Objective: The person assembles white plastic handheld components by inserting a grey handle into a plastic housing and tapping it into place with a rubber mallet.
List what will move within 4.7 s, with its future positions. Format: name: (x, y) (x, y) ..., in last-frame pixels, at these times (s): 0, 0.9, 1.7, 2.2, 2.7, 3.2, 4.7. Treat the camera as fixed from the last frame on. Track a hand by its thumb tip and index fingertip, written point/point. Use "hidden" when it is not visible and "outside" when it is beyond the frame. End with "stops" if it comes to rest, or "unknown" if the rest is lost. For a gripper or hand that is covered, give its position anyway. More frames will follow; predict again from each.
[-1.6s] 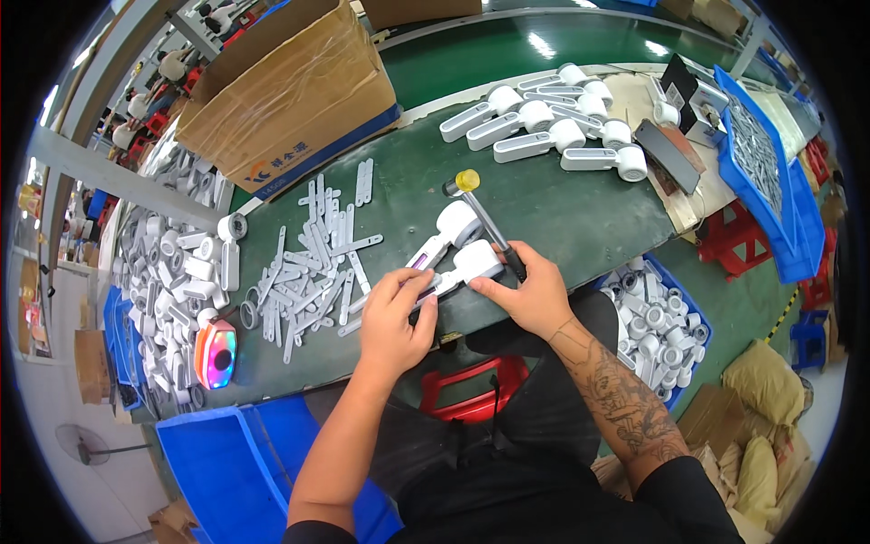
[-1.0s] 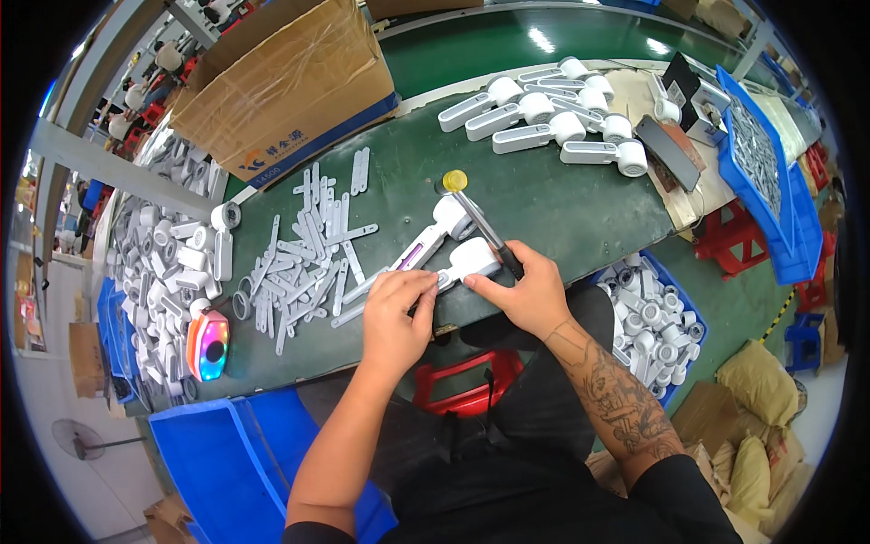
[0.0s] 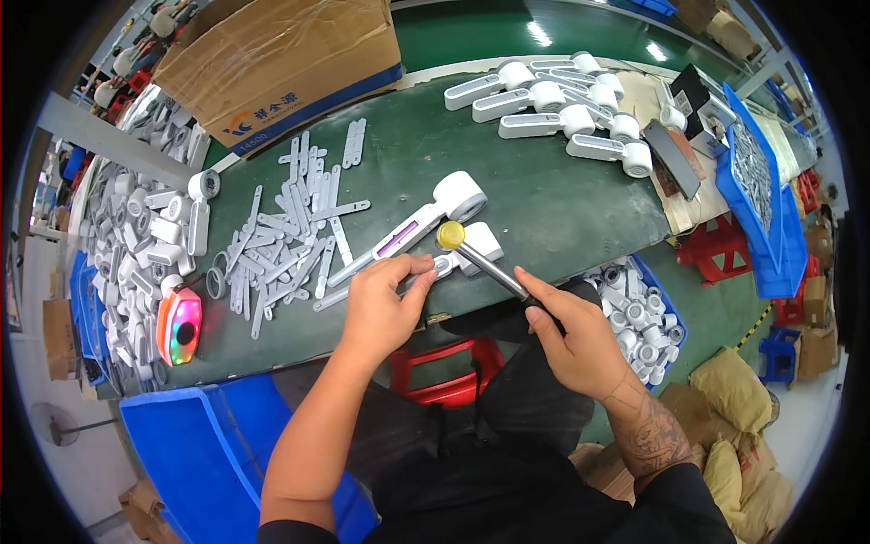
yellow-faced mallet: (495, 272) (466, 301) (439, 310) (505, 272) (565, 269) (557, 222) (466, 214)
white plastic housing: (453, 260) (445, 267) (449, 266) (431, 281) (199, 211) stops
white plastic housing: (432, 214) (432, 214) (432, 214) (432, 214) (432, 214) (432, 214) (447, 258)
grey handle strip: (428, 272) (414, 285) (424, 281) (408, 293) (199, 224) stops
grey handle strip: (344, 209) (344, 209) (344, 209) (344, 209) (344, 209) (351, 208) (384, 162)
left hand: (432, 275)/(427, 266) (417, 303)/(400, 286) (420, 303)/(390, 277) (400, 313)/(385, 294) (213, 231)/(201, 233) (350, 209)/(345, 198) (375, 169)/(380, 163)
right hand: (534, 311)/(521, 268) (511, 335)/(492, 292) (483, 343)/(458, 303) (527, 319)/(513, 278) (574, 309)/(569, 276) (552, 262)/(554, 240) (471, 252)/(479, 226)

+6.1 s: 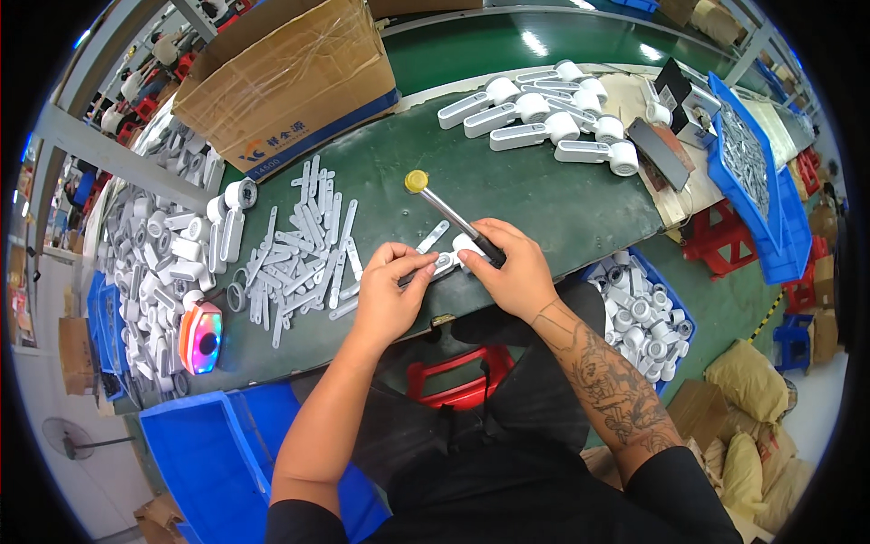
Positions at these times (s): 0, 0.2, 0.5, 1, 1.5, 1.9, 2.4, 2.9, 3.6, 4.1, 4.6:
yellow-faced mallet: (457, 222) (456, 221) (483, 228) (501, 268) (483, 272) (469, 289) (444, 303) (470, 294) (479, 282) (447, 308) (533, 254)
left hand: (431, 269)/(433, 254) (434, 270)/(435, 255) (435, 271)/(431, 262) (437, 271)/(435, 266) (423, 293)/(406, 274) (424, 293)/(406, 279) (425, 296)/(395, 251) (426, 297)/(401, 254) (427, 289)/(411, 282) (429, 290)/(413, 280) (429, 293)/(431, 261)
right hand: (465, 255)/(473, 231) (466, 255)/(472, 232) (502, 270)/(500, 235) (523, 307)/(516, 272) (507, 314)/(498, 274) (504, 322)/(494, 291) (488, 334)/(474, 302) (508, 322)/(497, 287) (506, 322)/(493, 287) (488, 336)/(471, 301) (547, 300)/(542, 269)

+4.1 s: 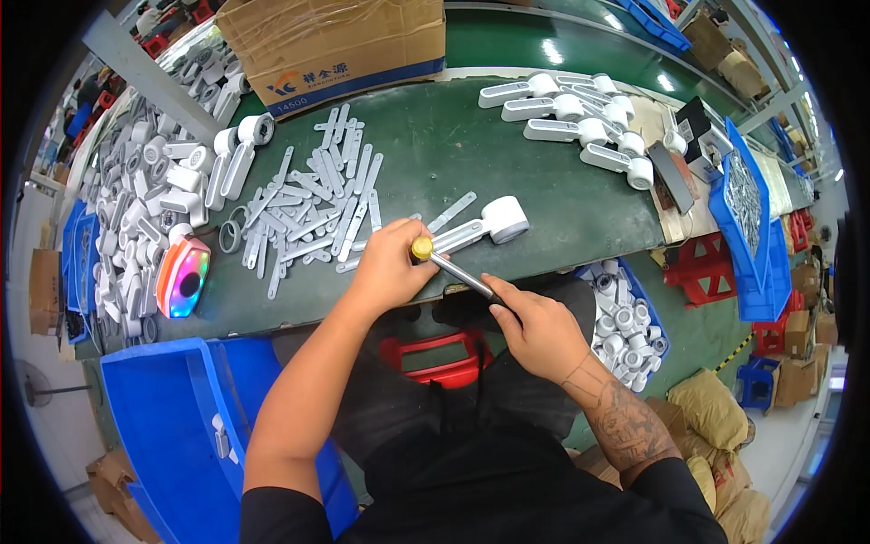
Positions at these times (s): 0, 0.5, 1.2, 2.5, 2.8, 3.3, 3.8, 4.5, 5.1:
yellow-faced mallet: (464, 277) (553, 240) (600, 276) (567, 204) (537, 230) (509, 173) (491, 168) (491, 168) (533, 242)
white plastic housing: (476, 230) (473, 230) (264, 149) (259, 158) stops
white plastic housing: (620, 163) (620, 163) (620, 163) (561, 220) (522, 255) (491, 237) stops
grey handle strip: (453, 239) (452, 239) (256, 168) (247, 176) stops
grey handle strip: (451, 212) (451, 212) (451, 212) (451, 212) (451, 212) (450, 210) (473, 237) (473, 239) (463, 240)
left hand: (443, 259)/(427, 245) (442, 262)/(450, 229) (238, 177)/(253, 178) (481, 261)/(475, 223) (477, 259)/(474, 249) (446, 217)/(435, 205) (462, 235)/(477, 227) (467, 244)/(476, 231) (469, 244)/(465, 236)
right hand: (500, 312)/(489, 274) (560, 285)/(558, 255) (598, 309)/(593, 290) (577, 231)/(582, 210) (545, 253)/(558, 219) (500, 212)/(525, 212) (485, 210)/(513, 218) (482, 209)/(511, 215) (558, 278)/(555, 238)

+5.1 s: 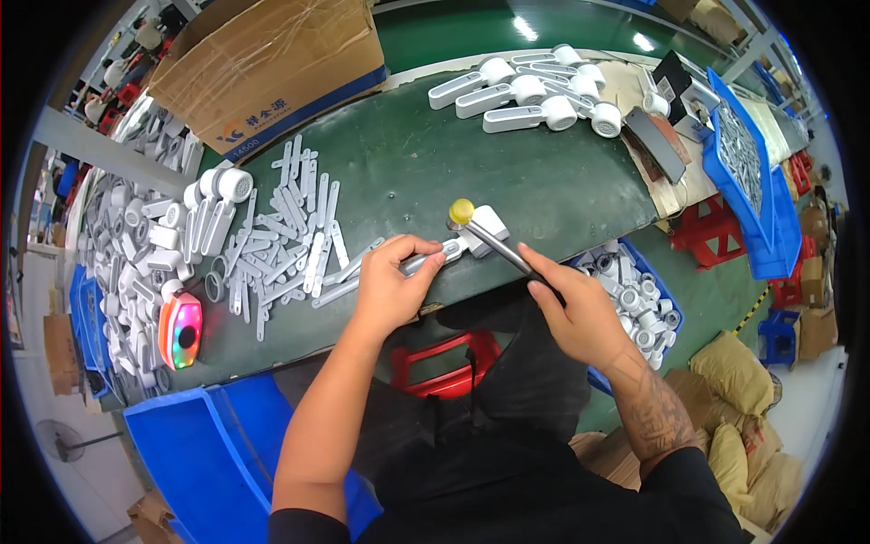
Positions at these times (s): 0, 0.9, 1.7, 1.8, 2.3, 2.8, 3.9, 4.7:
yellow-faced mallet: (502, 249) (507, 259) (468, 266) (455, 288) (463, 249) (606, 268) (531, 234) (578, 200)
white plastic housing: (461, 243) (458, 247) (455, 247) (459, 246) (450, 246) (192, 208) hidden hidden
white plastic housing: (534, 117) (534, 117) (534, 117) (534, 117) (534, 117) (534, 117) (537, 116) (503, 236)
white plastic housing: (503, 95) (503, 95) (503, 95) (503, 95) (503, 95) (503, 95) (505, 95) (483, 205)
white plastic housing: (474, 82) (474, 82) (474, 82) (474, 82) (474, 82) (474, 82) (483, 83) (447, 175)
grey handle strip: (431, 257) (427, 260) (422, 264) (428, 262) (417, 262) (183, 228) hidden hidden
left hand: (440, 258)/(436, 250) (428, 260)/(415, 242) (423, 282)/(404, 250) (424, 281)/(399, 243) (422, 279)/(405, 245) (190, 237)/(178, 235) (493, 137)/(478, 117) (421, 186)/(468, 214)
right hand: (534, 283)/(525, 241) (538, 302)/(528, 255) (500, 314)/(478, 268) (496, 318)/(472, 277) (500, 293)/(479, 249) (600, 301)/(607, 268) (556, 222)/(574, 228) (571, 206)/(579, 218)

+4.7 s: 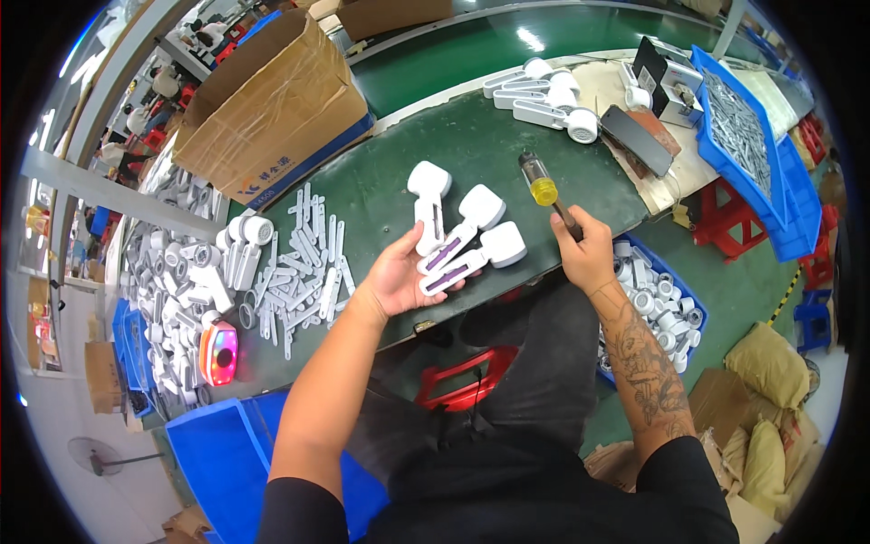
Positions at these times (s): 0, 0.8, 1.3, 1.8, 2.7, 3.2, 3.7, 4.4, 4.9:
yellow-faced mallet: (560, 212) (469, 203) (420, 324) (410, 315) (425, 326) (421, 325) (422, 325) (419, 326) (423, 294)
white plastic housing: (477, 257) (438, 247) (435, 264) (437, 264) (433, 266) (439, 265) (436, 266) (437, 266) (427, 256)
white plastic housing: (464, 230) (438, 217) stops
white plastic housing: (430, 207) (398, 205) stops
left hand: (412, 219)/(458, 238) (411, 277)/(400, 261) (419, 301)/(414, 287) (421, 301)/(413, 290) (416, 309)/(413, 293) (419, 308)/(416, 293) (418, 308)/(416, 292) (420, 309)/(418, 293) (414, 310)/(410, 291)
right hand: (553, 219)/(564, 229) (469, 237)/(484, 210) (464, 305)/(433, 277) (453, 308)/(433, 283) (466, 302)/(438, 274) (461, 310)/(435, 283) (462, 310)/(436, 281) (458, 307)/(436, 281) (460, 293)/(440, 256)

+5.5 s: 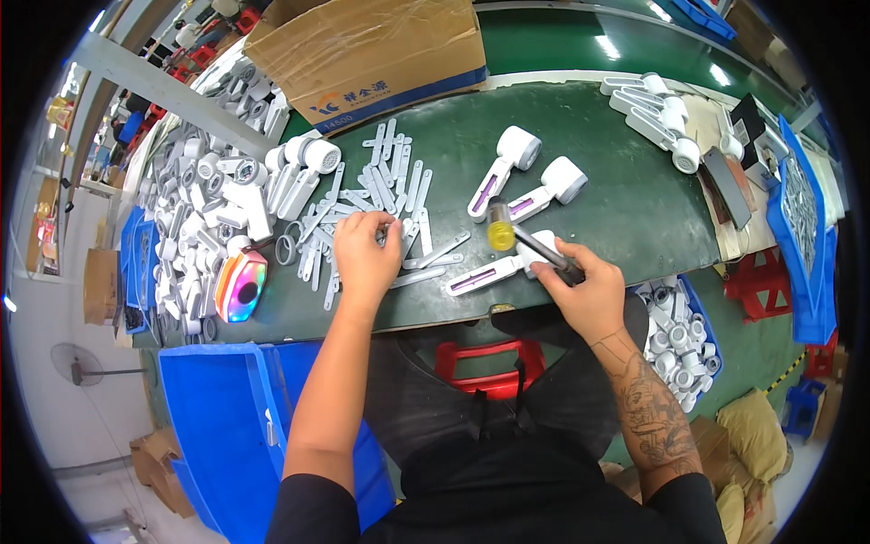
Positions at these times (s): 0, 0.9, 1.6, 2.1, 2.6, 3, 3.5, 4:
yellow-faced mallet: (537, 248) (524, 245) (538, 254) (558, 275) (539, 291) (528, 299) (503, 311) (504, 311)
grey handle strip: (382, 235) (490, 273) (482, 280) (486, 281) (479, 284) (480, 286) (488, 280) (487, 276)
left hand: (400, 224)/(392, 225) (489, 278)/(493, 259) (491, 277)/(486, 271) (496, 279)/(488, 275) (477, 297)/(462, 282) (482, 303)/(467, 290) (478, 302)/(449, 267) (477, 298)/(449, 263)
right hand: (540, 267)/(561, 245) (525, 267)/(544, 246) (556, 291)/(560, 265) (575, 319)/(575, 295) (562, 327)/(571, 314) (558, 327)/(576, 324) (536, 338)/(556, 333) (533, 336)/(554, 332)

